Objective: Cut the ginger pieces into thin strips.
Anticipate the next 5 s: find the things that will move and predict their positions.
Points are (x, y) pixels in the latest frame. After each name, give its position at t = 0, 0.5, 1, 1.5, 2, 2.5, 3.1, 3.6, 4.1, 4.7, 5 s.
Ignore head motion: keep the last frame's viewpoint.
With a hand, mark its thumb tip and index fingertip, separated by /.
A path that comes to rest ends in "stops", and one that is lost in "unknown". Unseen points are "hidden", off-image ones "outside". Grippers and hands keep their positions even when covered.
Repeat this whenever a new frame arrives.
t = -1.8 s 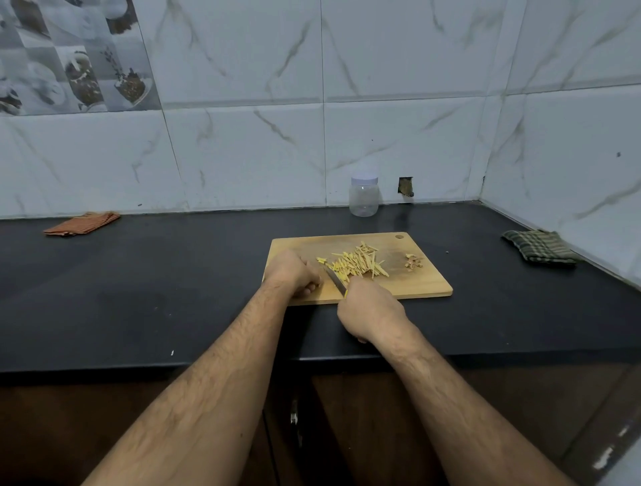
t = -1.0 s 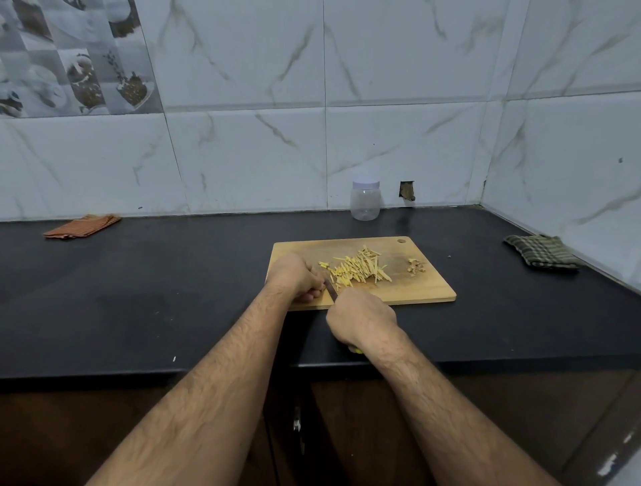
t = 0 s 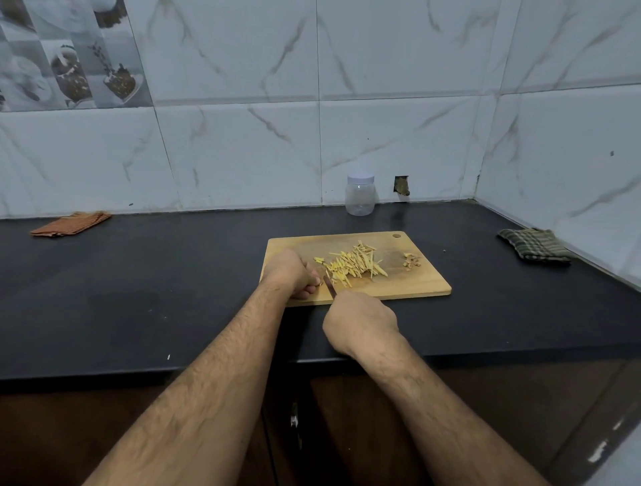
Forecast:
left hand: (319, 279)/(320, 282) (318, 276)/(319, 282) (316, 277)/(318, 283) (314, 277)/(316, 284) (299, 278)/(305, 279) (311, 269)/(317, 272) (322, 281)/(319, 284) stops
right hand: (338, 317)/(338, 314) (331, 308)/(331, 308) (336, 317)/(334, 320) (342, 307)/(344, 307) (349, 298)/(349, 300) (340, 295)/(342, 300) (340, 305)/(342, 309) (340, 305)/(341, 310) (337, 309)/(337, 319) stops

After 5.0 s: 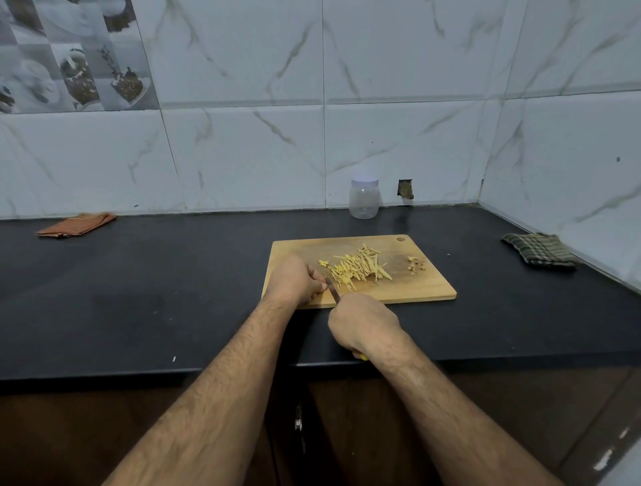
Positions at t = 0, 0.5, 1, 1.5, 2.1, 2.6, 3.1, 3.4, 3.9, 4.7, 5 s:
yellow ginger piece: hidden hidden hidden hidden (309, 272) (307, 272) (320, 280) (325, 284) stops
left hand: (324, 284)/(325, 288) (324, 285)/(322, 289) (322, 285)/(322, 289) (324, 284)/(323, 288) (304, 277)/(309, 289) (300, 269)/(300, 259) (314, 276)/(320, 273) (319, 283)/(319, 281) (325, 282)/(320, 280) stops
right hand: (341, 314)/(341, 321) (345, 327)/(348, 328) (339, 317)/(339, 324) (345, 321)/(350, 327) (339, 312)/(342, 315) (341, 296)/(346, 311) (346, 302)/(347, 314) (341, 302)/(343, 312) (347, 293)/(350, 297) (355, 311)/(356, 311) (356, 313)/(357, 315)

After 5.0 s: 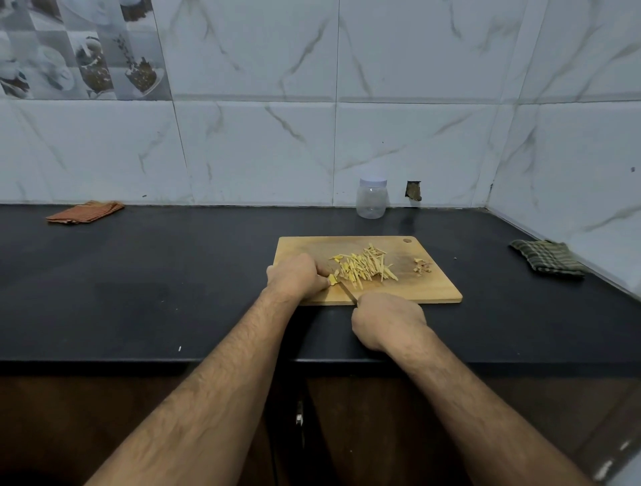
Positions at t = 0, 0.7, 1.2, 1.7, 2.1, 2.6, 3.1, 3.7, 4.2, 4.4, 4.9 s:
small knife with yellow handle: (349, 293) (339, 283) (344, 294) (339, 285) (338, 286) (342, 295) (336, 285) (333, 286) (340, 287) (342, 286) (336, 287)
right hand: (361, 312)/(362, 314) (351, 302)/(352, 304) (359, 318)/(357, 318) (348, 302)/(350, 305) (347, 304)/(350, 306) (355, 318)/(356, 319) (346, 306)/(348, 310) (342, 312)/(345, 313) (352, 309)/(352, 309) (353, 306)/(353, 308) (345, 306)/(348, 310)

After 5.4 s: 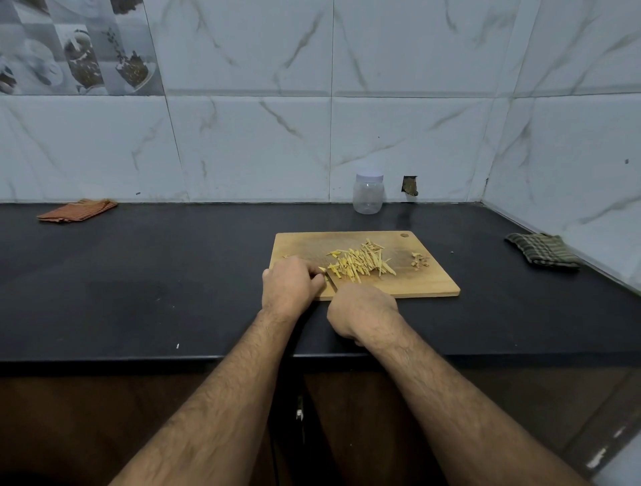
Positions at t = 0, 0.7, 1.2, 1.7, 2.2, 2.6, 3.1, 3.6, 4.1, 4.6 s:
small knife with yellow handle: (332, 283) (335, 287) (339, 293) (334, 285) (331, 285) (339, 290) (331, 287) (340, 287) (353, 284) (349, 283)
left hand: (317, 272)/(323, 276) (320, 269)/(323, 272) (322, 270)/(320, 277) (318, 273)/(319, 282) (314, 271)/(313, 278) (317, 275)/(317, 283) (310, 270)/(313, 268) (317, 263)/(318, 263) (311, 263)/(322, 268) (321, 269)/(312, 274)
right hand: (341, 308)/(343, 313) (349, 313)/(349, 314) (356, 327)/(353, 320) (341, 307)/(346, 311) (339, 314)/(342, 315) (355, 320)/(356, 318) (344, 307)/(346, 311) (349, 304)/(352, 307) (363, 304)/(367, 313) (360, 304)/(363, 313)

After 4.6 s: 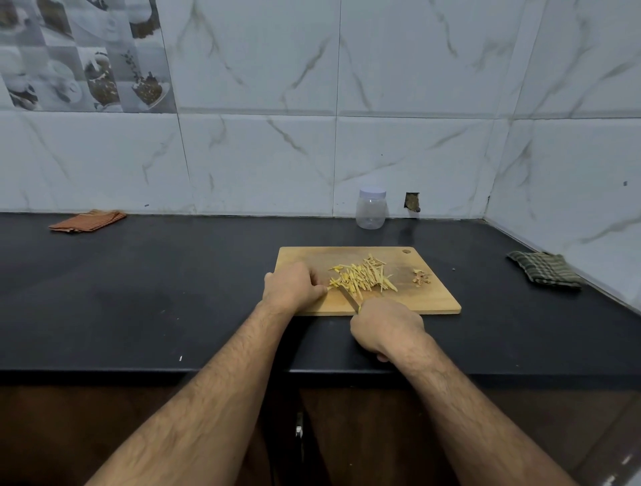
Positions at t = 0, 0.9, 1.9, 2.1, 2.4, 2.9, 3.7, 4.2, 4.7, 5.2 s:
small knife with yellow handle: (350, 299) (332, 298) (333, 300) (331, 300) (329, 300) (326, 296) (338, 299) (328, 299) (334, 306) (329, 303)
left hand: (322, 284)/(314, 288) (324, 297)/(322, 292) (321, 298)/(320, 291) (323, 297)/(321, 293) (323, 297)/(321, 296) (318, 293)/(319, 295) stops
right hand: (360, 320)/(364, 329) (343, 319)/(344, 324) (344, 323)/(344, 325) (341, 323)/(343, 324) (338, 323)/(340, 325) (339, 325)/(342, 327) (350, 324)/(349, 326) (338, 324)/(339, 329) (354, 340)/(352, 343) (337, 326)/(342, 333)

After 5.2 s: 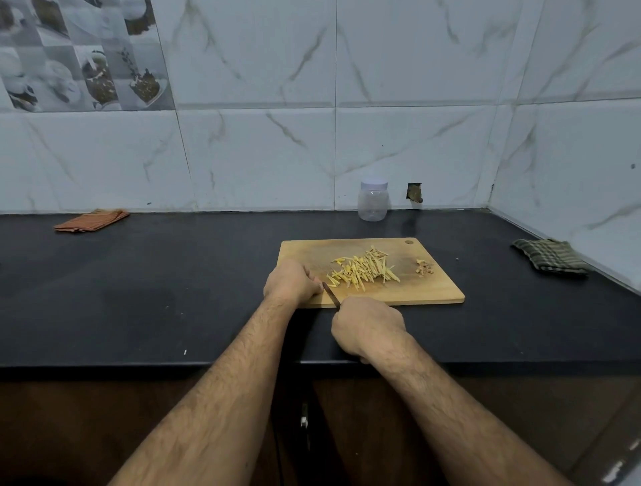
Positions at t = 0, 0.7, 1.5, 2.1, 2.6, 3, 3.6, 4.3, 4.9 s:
small knife with yellow handle: (332, 295) (337, 294) (347, 281) (344, 274) (345, 283) (333, 280) (331, 282) (347, 287) (329, 280)
small ginger slice: hidden hidden (299, 275) (316, 284) (329, 291) (329, 290) (328, 287) (334, 282) (328, 288)
left hand: (321, 283)/(315, 288) (312, 281)/(312, 289) (288, 270)/(290, 268) (298, 267)/(301, 270) (325, 288)/(323, 278) (329, 287)/(329, 285) (330, 287)/(328, 280) stops
right hand: (341, 317)/(345, 325) (350, 318)/(352, 322) (362, 300)/(364, 312) (357, 292)/(359, 292) (360, 304)/(347, 279) (348, 301)/(334, 272) (357, 309)/(330, 272) (366, 311)/(345, 275) (351, 303)/(327, 272)

